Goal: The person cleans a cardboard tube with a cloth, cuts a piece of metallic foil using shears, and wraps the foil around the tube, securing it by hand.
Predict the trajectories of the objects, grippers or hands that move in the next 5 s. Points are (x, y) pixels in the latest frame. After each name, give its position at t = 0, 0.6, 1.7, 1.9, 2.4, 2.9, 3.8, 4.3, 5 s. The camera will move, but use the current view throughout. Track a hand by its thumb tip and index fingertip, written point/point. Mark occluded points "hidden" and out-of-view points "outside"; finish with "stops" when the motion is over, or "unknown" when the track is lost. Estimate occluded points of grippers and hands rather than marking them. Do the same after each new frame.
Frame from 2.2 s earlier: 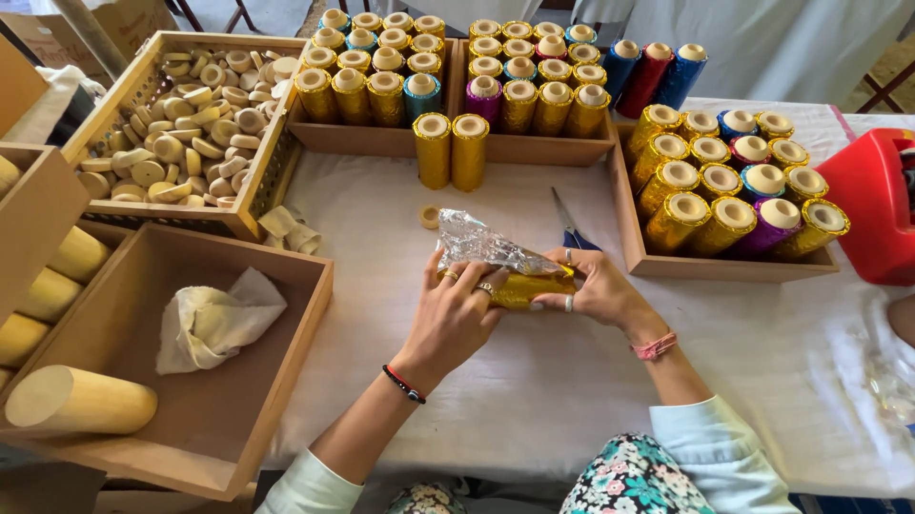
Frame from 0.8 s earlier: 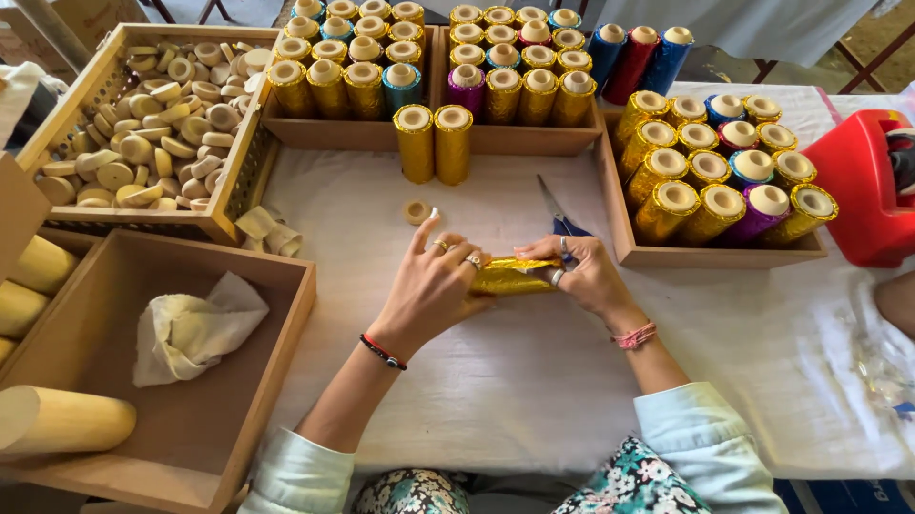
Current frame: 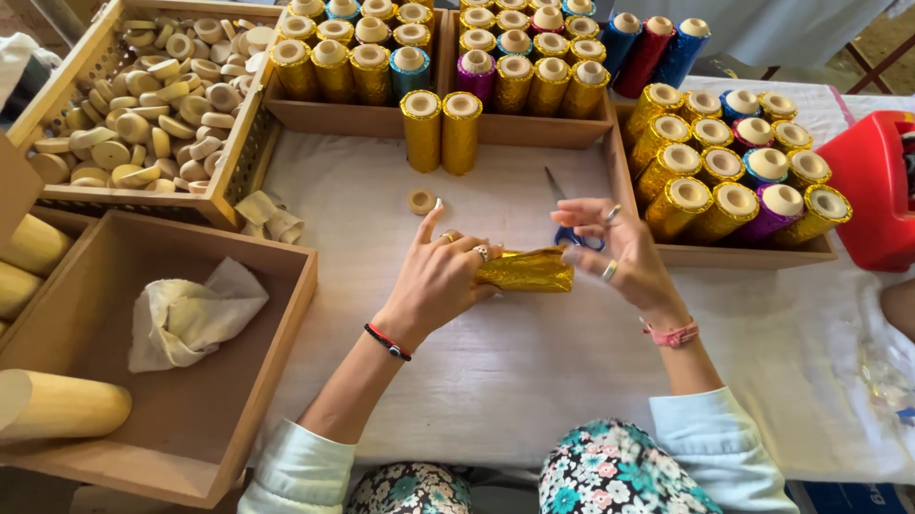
cardboard tube with gold foil wrap: (515, 270) (516, 266) (505, 251) (509, 253) (527, 251) (528, 274) (557, 249) (514, 278) (508, 251)
left hand: (493, 292)/(497, 253) (492, 288)/(498, 245) (492, 275)/(490, 233) (492, 279)/(488, 233) (493, 246)/(510, 244) (514, 296)/(510, 229) (483, 258)/(479, 248) (490, 251)/(509, 262) (483, 246)/(498, 232)
right hand: (565, 253)/(563, 214) (530, 287)/(521, 253) (522, 272)/(528, 264) (531, 269)/(550, 259) (549, 253)/(549, 219) (514, 294)/(529, 240) (542, 265)/(538, 227) (512, 300)/(498, 288) (565, 234)/(553, 211)

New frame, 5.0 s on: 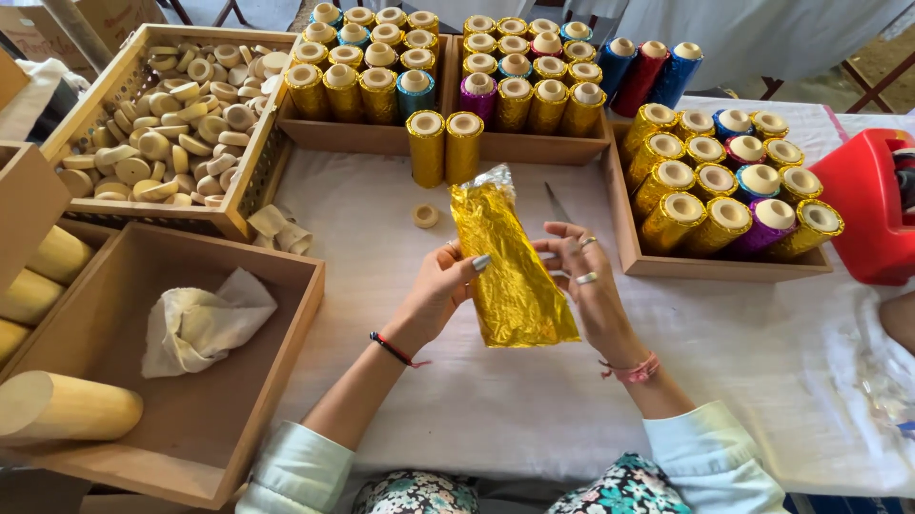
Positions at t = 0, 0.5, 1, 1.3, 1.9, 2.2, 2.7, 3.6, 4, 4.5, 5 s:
left hand: (483, 259)/(498, 246) (492, 270)/(496, 241) (498, 284)/(502, 253) (484, 264)/(476, 244) (476, 273)/(476, 247) (465, 258)/(469, 236) (488, 284)/(480, 243) (490, 283)/(487, 242) (479, 282)/(483, 255) (484, 287)/(496, 262) (485, 302)/(494, 259)
right hand: (562, 247)/(551, 226) (599, 246)/(538, 235) (537, 266)/(536, 237) (536, 274)/(549, 232) (530, 275)/(538, 245) (532, 278)/(532, 242) (529, 273)/(525, 246) (536, 286)/(530, 272) (524, 304)/(519, 264) (522, 300)/(517, 252) (523, 301)/(519, 263)

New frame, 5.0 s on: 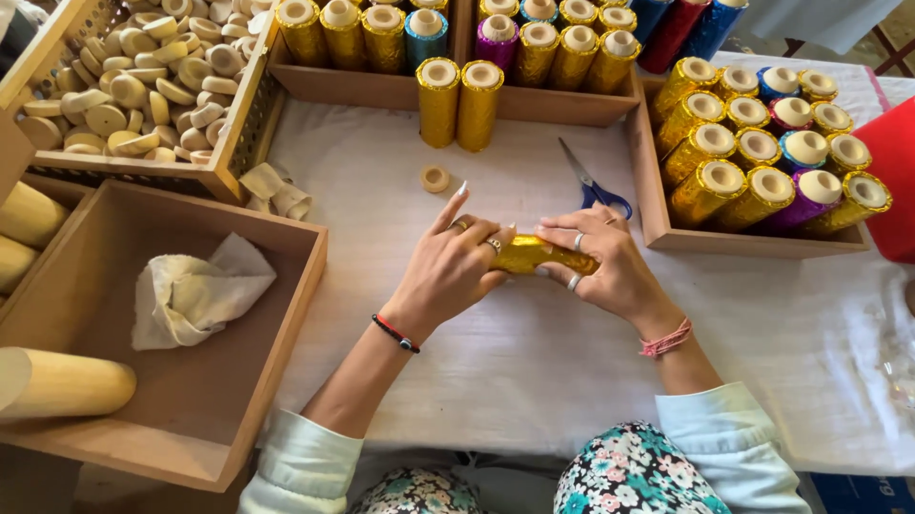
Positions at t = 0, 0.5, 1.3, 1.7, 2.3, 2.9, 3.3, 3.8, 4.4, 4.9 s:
left hand: (499, 277)/(510, 231) (500, 268)/(506, 224) (499, 269)/(504, 222) (495, 269)/(502, 222) (496, 270)/(502, 223) (498, 262)/(527, 233) (497, 264)/(528, 238) (501, 267)/(525, 240) (503, 271)/(526, 245) (506, 275)/(538, 247)
right hand: (540, 277)/(537, 236) (537, 274)/(551, 257) (540, 268)/(565, 257) (541, 265)/(552, 245) (536, 267)/(540, 237) (538, 278)/(535, 222) (557, 265)/(540, 232) (554, 261)/(535, 236) (558, 253)/(539, 238) (573, 259)/(548, 223)

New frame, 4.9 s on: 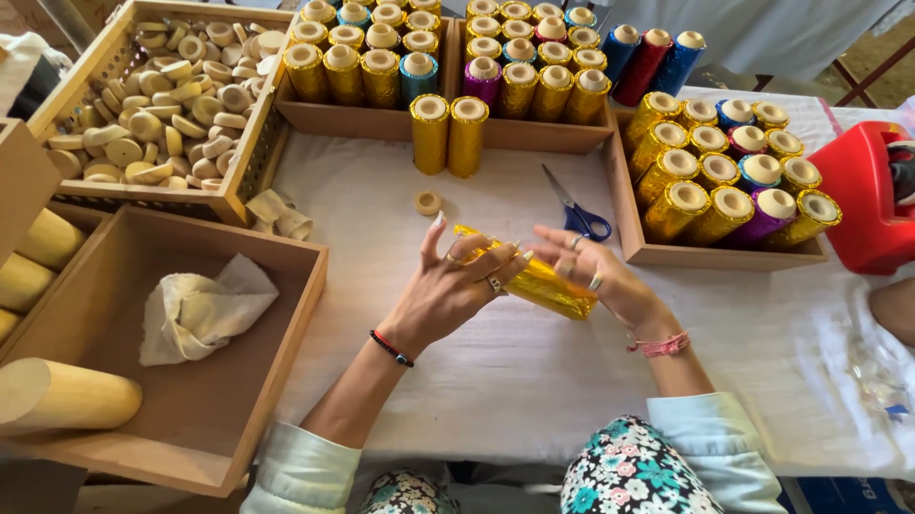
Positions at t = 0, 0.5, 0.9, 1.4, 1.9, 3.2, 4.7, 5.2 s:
cardboard tube with gold foil wrap: (526, 274) (532, 247) (542, 281) (510, 263) (513, 267) (518, 264) stops
left hand: (496, 287)/(525, 261) (520, 293)/(509, 237) (527, 306)/(523, 243) (506, 270)/(506, 244) (503, 267)/(511, 252) (527, 282)/(517, 254) (529, 276)/(522, 247) (531, 281)/(525, 231)
right hand: (557, 272)/(535, 239) (530, 293)/(535, 242) (518, 300)/(534, 248) (500, 310)/(512, 263) (515, 295)/(541, 260) (528, 284)/(541, 251) (527, 285)/(539, 256) (525, 284)/(540, 247)

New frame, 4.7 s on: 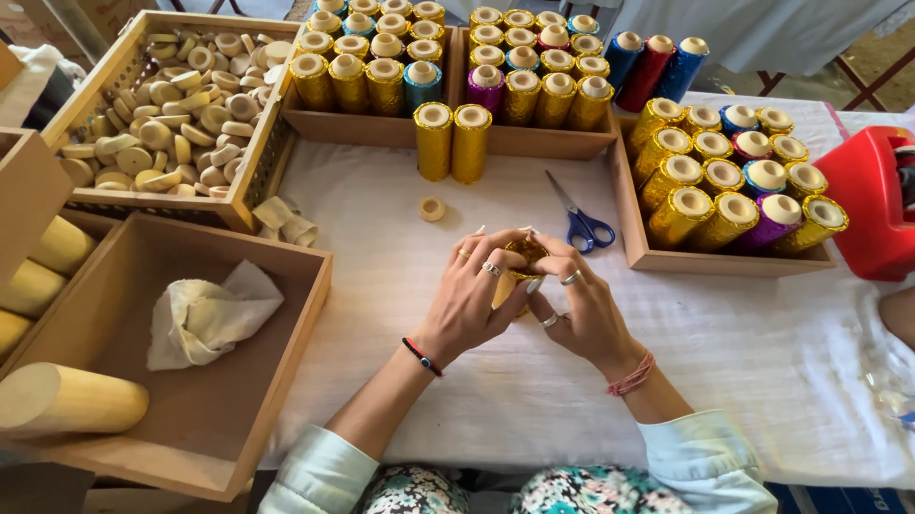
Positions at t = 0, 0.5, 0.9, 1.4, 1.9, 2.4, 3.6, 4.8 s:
cardboard tube with gold foil wrap: (520, 264) (520, 270) (524, 267) (523, 266) (529, 270) (536, 260) (486, 248) (483, 262)
left hand: (528, 284)/(521, 255) (531, 290)/(524, 240) (532, 288)/(525, 247) (529, 287)/(514, 244) (543, 314)/(533, 253) (536, 297)/(516, 236) (493, 253)/(505, 233) (489, 260)/(484, 230)
right hand: (526, 293)/(537, 264) (525, 292)/(539, 255) (524, 293)/(534, 258) (524, 294)/(538, 254) (531, 289)/(546, 259) (567, 260)/(576, 235) (537, 273)/(510, 284) (505, 315)/(520, 278)

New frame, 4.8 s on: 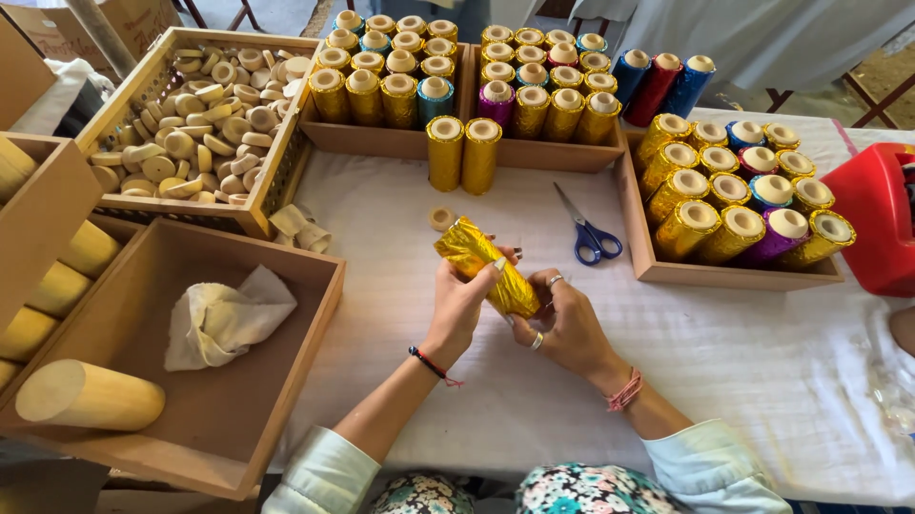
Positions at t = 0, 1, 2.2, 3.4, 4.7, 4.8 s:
cardboard tube with gold foil wrap: (490, 268) (493, 265) (541, 302) (529, 308) (545, 278) (546, 278)
left hand: (496, 266)/(491, 238) (489, 263)/(494, 244) (525, 286)/(538, 279) (515, 280)/(519, 269) (544, 315)/(543, 285) (541, 314)/(543, 285)
right hand: (511, 320)/(526, 285) (512, 316)/(519, 290) (511, 319)/(532, 273) (514, 336)/(525, 289) (526, 316)/(537, 265) (534, 315)/(536, 263)

